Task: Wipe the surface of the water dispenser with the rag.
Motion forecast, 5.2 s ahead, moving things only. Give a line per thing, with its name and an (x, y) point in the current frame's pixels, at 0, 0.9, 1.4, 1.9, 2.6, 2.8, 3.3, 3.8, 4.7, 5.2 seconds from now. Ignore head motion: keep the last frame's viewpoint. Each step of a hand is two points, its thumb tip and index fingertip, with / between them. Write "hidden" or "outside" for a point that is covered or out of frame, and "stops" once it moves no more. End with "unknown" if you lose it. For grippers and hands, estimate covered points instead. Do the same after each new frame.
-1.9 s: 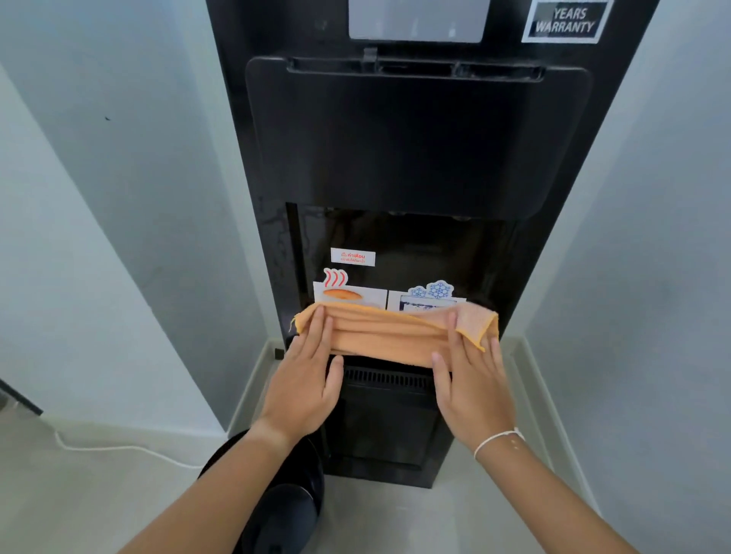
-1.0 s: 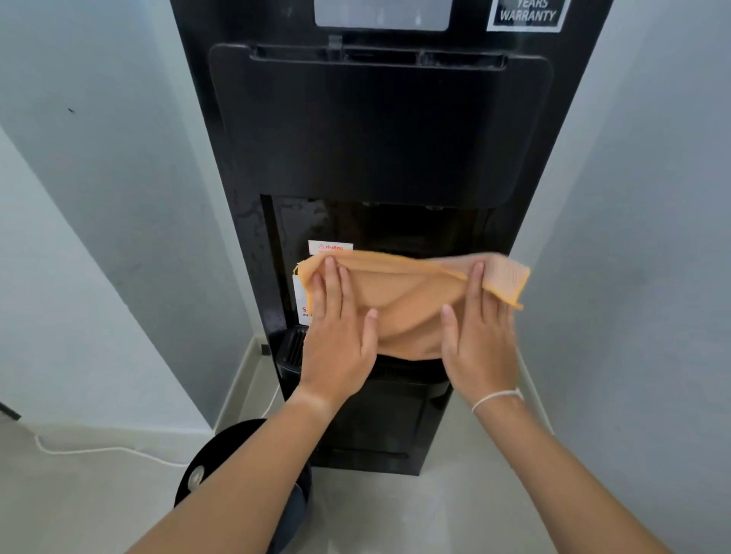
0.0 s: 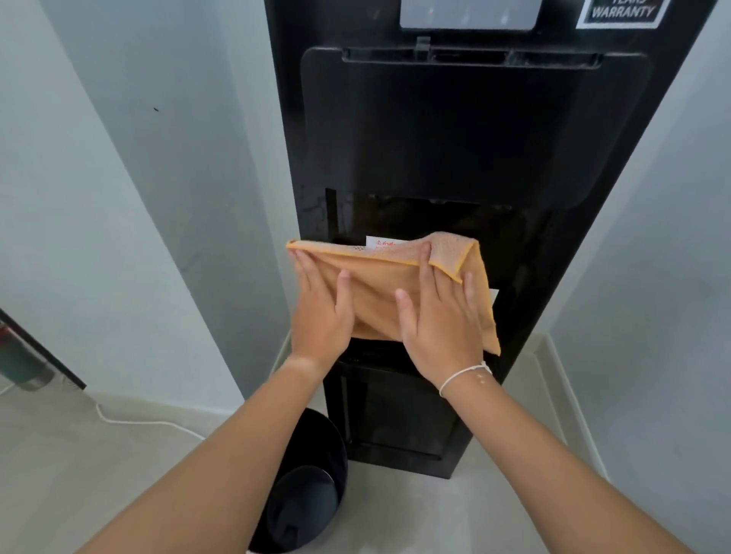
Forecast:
orange rag: (388, 290) (393, 293) (461, 305) (482, 267) (512, 262) (488, 270) (432, 283) (357, 262) (371, 323) (332, 352)
left hand: (344, 269)/(298, 241) (358, 248)/(308, 239) (432, 288)/(394, 238) (428, 250)/(396, 208) (460, 246)/(430, 197) (428, 242)/(398, 196) (379, 231)/(347, 183) (305, 212)/(298, 141) (298, 261)/(327, 240) (207, 215)/(223, 191)
right hand: (402, 288)/(429, 242) (416, 292)/(450, 249) (495, 304)/(546, 269) (538, 242)/(581, 196) (583, 223)/(603, 140) (563, 264)/(574, 191) (483, 285)/(505, 221) (417, 277)/(417, 221) (482, 260)/(474, 272) (445, 286)/(431, 299)

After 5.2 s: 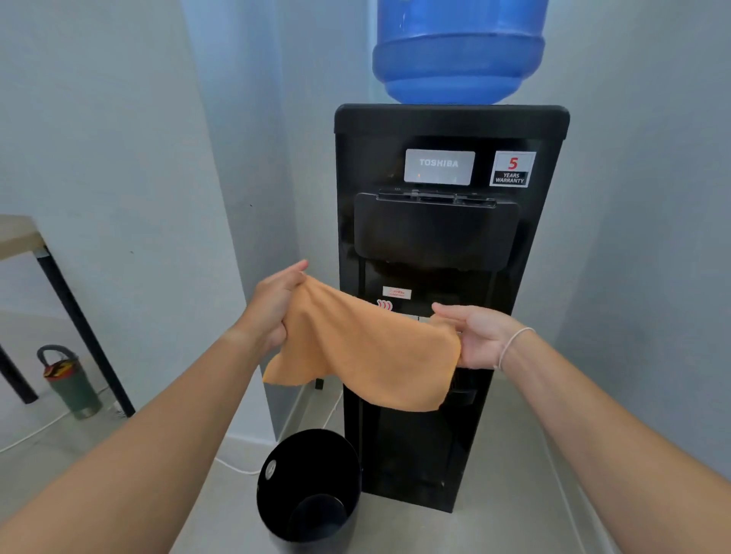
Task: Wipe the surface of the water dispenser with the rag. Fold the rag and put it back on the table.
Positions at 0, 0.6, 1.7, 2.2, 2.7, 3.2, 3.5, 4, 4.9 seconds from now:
orange rag: (365, 348) (351, 352) (335, 356) (320, 351) (304, 371) (300, 374) (294, 378) (245, 327) outside
left hand: (305, 271)/(311, 259) (285, 292)/(285, 285) (237, 321)/(250, 307) (225, 296)/(225, 321) (305, 305)/(308, 317) (314, 307)/(321, 320) (286, 322)/(304, 324) (228, 280)/(242, 281) outside
right hand: (428, 311)/(422, 322) (435, 339)/(410, 316) (427, 325)/(417, 317) (412, 320)/(408, 314) (318, 317)/(319, 318) (327, 315)/(304, 319) (318, 334)/(287, 322) (265, 308)/(263, 299) outside

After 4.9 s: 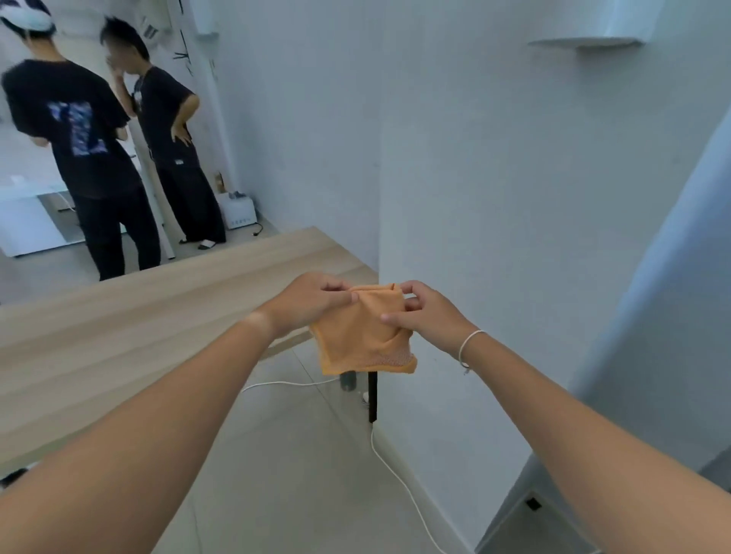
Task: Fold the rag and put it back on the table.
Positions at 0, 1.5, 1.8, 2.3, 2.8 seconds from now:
orange rag: (363, 331) (285, 248) (301, 249) (310, 274) (315, 288)
left hand: (356, 297)/(363, 306) (278, 239)/(280, 233) (292, 241)/(291, 237) (300, 289)/(304, 287) (314, 301)/(317, 303)
right hand: (378, 313)/(385, 294) (296, 238)/(292, 238) (316, 244)/(312, 241) (327, 284)/(324, 286) (344, 294)/(336, 295)

